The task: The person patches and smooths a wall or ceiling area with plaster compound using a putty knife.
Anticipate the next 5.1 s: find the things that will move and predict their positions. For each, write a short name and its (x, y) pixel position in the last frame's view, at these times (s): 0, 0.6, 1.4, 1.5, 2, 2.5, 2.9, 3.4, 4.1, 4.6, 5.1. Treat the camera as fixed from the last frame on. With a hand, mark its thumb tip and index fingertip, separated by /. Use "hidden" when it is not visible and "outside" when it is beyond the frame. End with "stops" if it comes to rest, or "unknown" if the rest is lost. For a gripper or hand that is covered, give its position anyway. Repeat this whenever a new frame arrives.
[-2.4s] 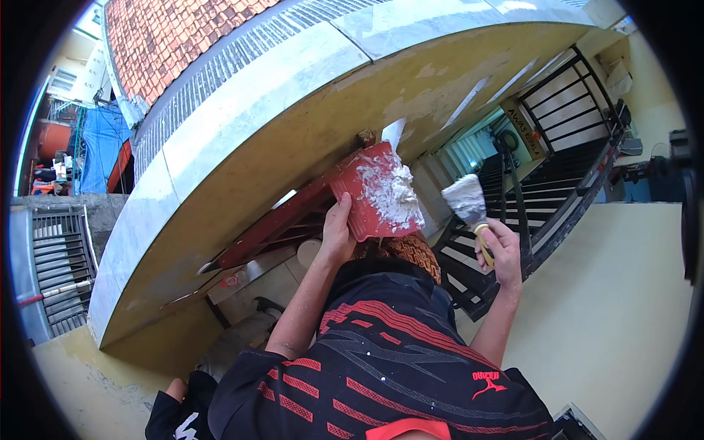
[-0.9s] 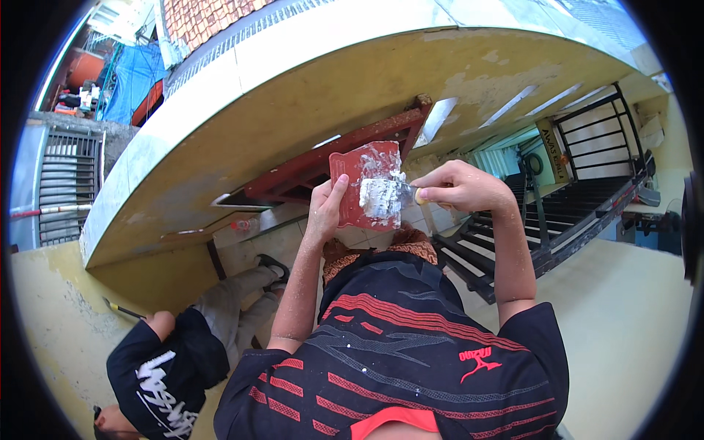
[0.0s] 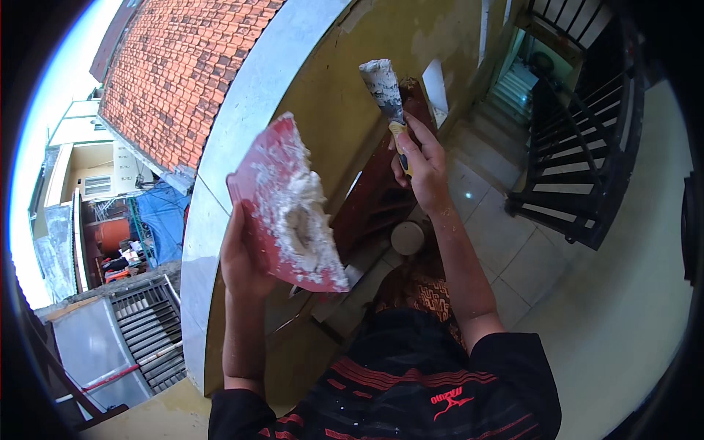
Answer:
red plastic palette with plaster: (286, 211) (242, 42) (230, 53) (229, 52) (240, 40) (246, 38) (244, 39) (242, 40) (245, 37) (241, 37) (247, 36)
putty knife with yellow handle: (393, 112) (366, 73) (348, 106) (348, 112) (343, 118) (344, 103) (370, 76) (353, 108) (352, 70) stops
left hand: (230, 204)/(271, 178) (221, 55)/(226, 37) (203, 62)/(219, 41) (203, 62)/(218, 40) (206, 47)/(232, 31) (238, 48)/(235, 30) (236, 52)/(233, 33) (234, 53)/(234, 36) (234, 50)/(234, 33) (233, 54)/(231, 36) (232, 56)/(230, 33)
right hand: (402, 135)/(396, 115) (373, 104)/(373, 77) (355, 129)/(354, 100) (357, 137)/(355, 106) (351, 144)/(349, 110) (350, 132)/(346, 100) (367, 106)/(372, 73) (352, 144)/(354, 109) (349, 104)/(355, 68) stops

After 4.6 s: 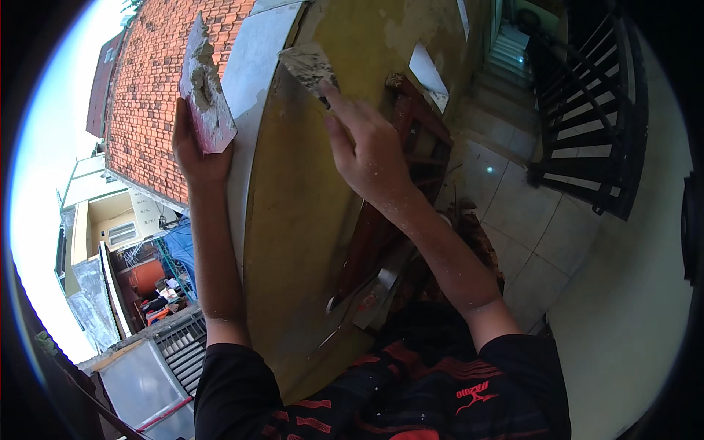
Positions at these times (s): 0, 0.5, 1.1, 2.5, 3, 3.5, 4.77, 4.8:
red plastic palette with plaster: (206, 89) (213, 84) (221, 149) (370, 233) (365, 245) (367, 255) (366, 247) (367, 247)
putty knife with yellow handle: (323, 88) (323, 93) (323, 123) (334, 134) (341, 161) (347, 174) (336, 151) (342, 164)
left hand: (202, 109)/(197, 89) (202, 113)/(197, 85) (180, 179)/(199, 148) (324, 256)/(340, 218) (323, 266)/(339, 235) (326, 274)/(344, 245) (324, 272)/(340, 240) (324, 272)/(340, 240)
right hand: (335, 129)/(329, 87) (332, 128)/(326, 89) (336, 150)/(328, 120) (354, 162)/(333, 130) (358, 180)/(340, 156) (364, 186)/(348, 161) (357, 172)/(338, 140) (362, 190)/(343, 162)

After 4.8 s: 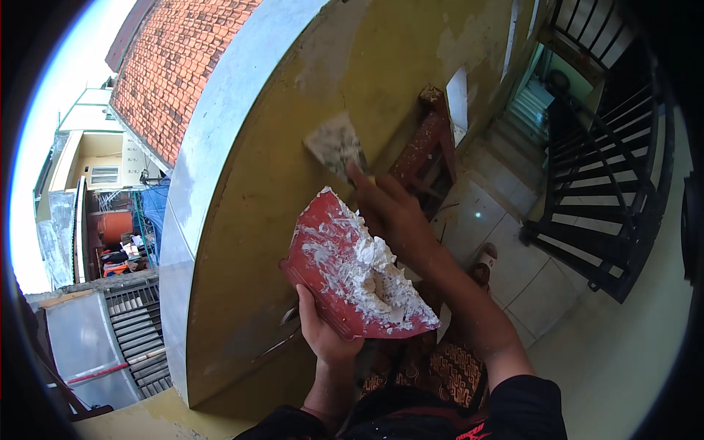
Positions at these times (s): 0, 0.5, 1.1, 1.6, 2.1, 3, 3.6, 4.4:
red plastic palette with plaster: (352, 273) (346, 284) (349, 293) (355, 288) (353, 287) (346, 272) (346, 278) (351, 273)
putty knife with yellow handle: (351, 166) (356, 156) (353, 187) (347, 170) (346, 170) (410, 177) (413, 146) (379, 94)
left hand: (294, 289)/(322, 255) (293, 298)/(318, 263) (297, 307)/(320, 273) (303, 304)/(326, 270) (299, 300)/(324, 265) (302, 286)/(317, 255) (300, 289)/(316, 258) (300, 285)/(320, 253)
right hand: (365, 204)/(354, 164) (362, 188)/(356, 153) (362, 215)/(357, 185) (353, 202)/(349, 165) (356, 202)/(348, 165) (413, 211)/(415, 176) (409, 183)/(414, 144) (385, 133)/(387, 91)

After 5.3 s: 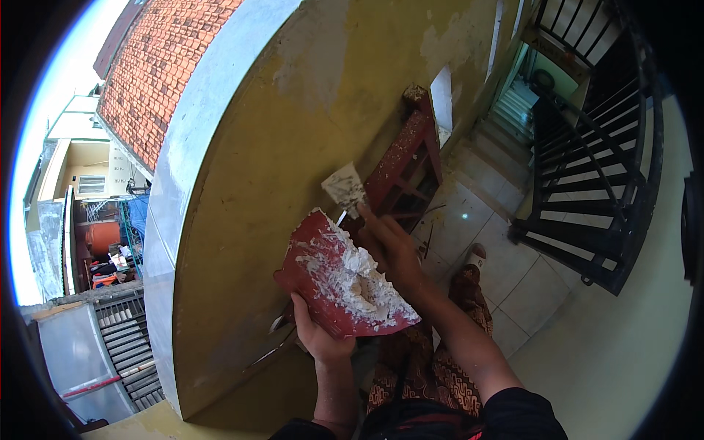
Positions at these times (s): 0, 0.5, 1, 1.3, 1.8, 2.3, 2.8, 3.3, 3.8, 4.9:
red plastic palette with plaster: (339, 280) (342, 281) (339, 279) (338, 281) (332, 295) (336, 293) (345, 282) (351, 288) (364, 291) (374, 321)
putty knife with yellow handle: (356, 205) (336, 203) (342, 204) (338, 158) (338, 187) (333, 195) (349, 208) (365, 232) (508, 299) hidden
right hand: (360, 240)/(357, 208) (346, 229)/(343, 194) (350, 239)/(346, 201) (347, 187)/(351, 147) (338, 223)/(339, 188) (340, 220)/(343, 186) (359, 235)/(354, 203) (374, 266)/(373, 231) (535, 310)/(514, 288) (447, 362)/(443, 321)

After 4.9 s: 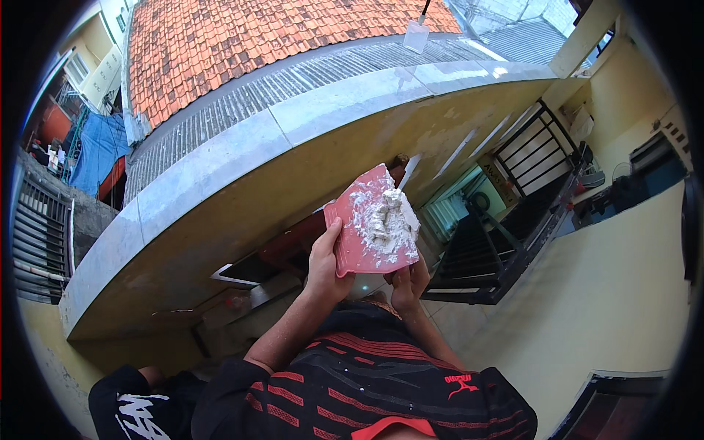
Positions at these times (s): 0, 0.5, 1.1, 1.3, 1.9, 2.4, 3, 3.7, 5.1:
red plastic palette with plaster: (374, 223) (354, 219) (333, 141) (354, 105) (356, 98) (362, 103) (354, 90) (311, 217) (316, 233)
putty knife with yellow handle: hidden (408, 248) (370, 188) (362, 176) (333, 173) (345, 174) (376, 172) (340, 165) (358, 163)
left hand: (336, 221)/(354, 219) (322, 219)/(339, 214) (315, 121)/(337, 126) (333, 88)/(348, 93) (334, 79)/(346, 82) (332, 80)/(350, 83) (336, 87)/(346, 88) (300, 204)/(316, 202) (299, 216)/(313, 209)
right hand: (400, 263)/(401, 239) (405, 266)/(397, 251) (360, 197)/(374, 187) (349, 182)/(364, 174) (318, 185)/(335, 175) (331, 185)/(345, 174) (358, 182)/(370, 173) (320, 175)/(340, 163) (343, 172)/(355, 165)

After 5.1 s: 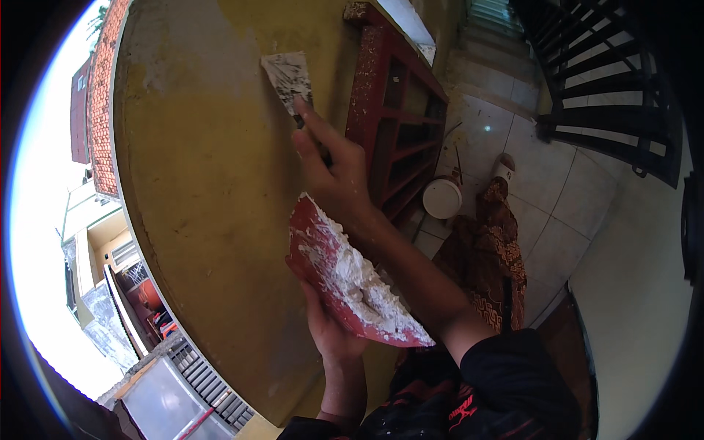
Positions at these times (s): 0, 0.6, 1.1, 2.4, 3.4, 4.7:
red plastic palette with plaster: (349, 279) (344, 277) (341, 279) (347, 311) (336, 305) (201, 320)
putty knife with yellow handle: (299, 108) (301, 173) (316, 198) (284, 80) (434, 268) (122, 103)
left hand: (304, 291)/(315, 249) (301, 286)/(308, 248) (299, 292)/(322, 258) (300, 332)/(326, 298) (296, 317)/(312, 290) (200, 359)/(193, 332)
right hand: (297, 149)/(301, 114) (304, 200)/(302, 172) (325, 219)/(321, 191) (279, 126)/(279, 94) (454, 280)/(425, 246) (111, 93)/(130, 80)

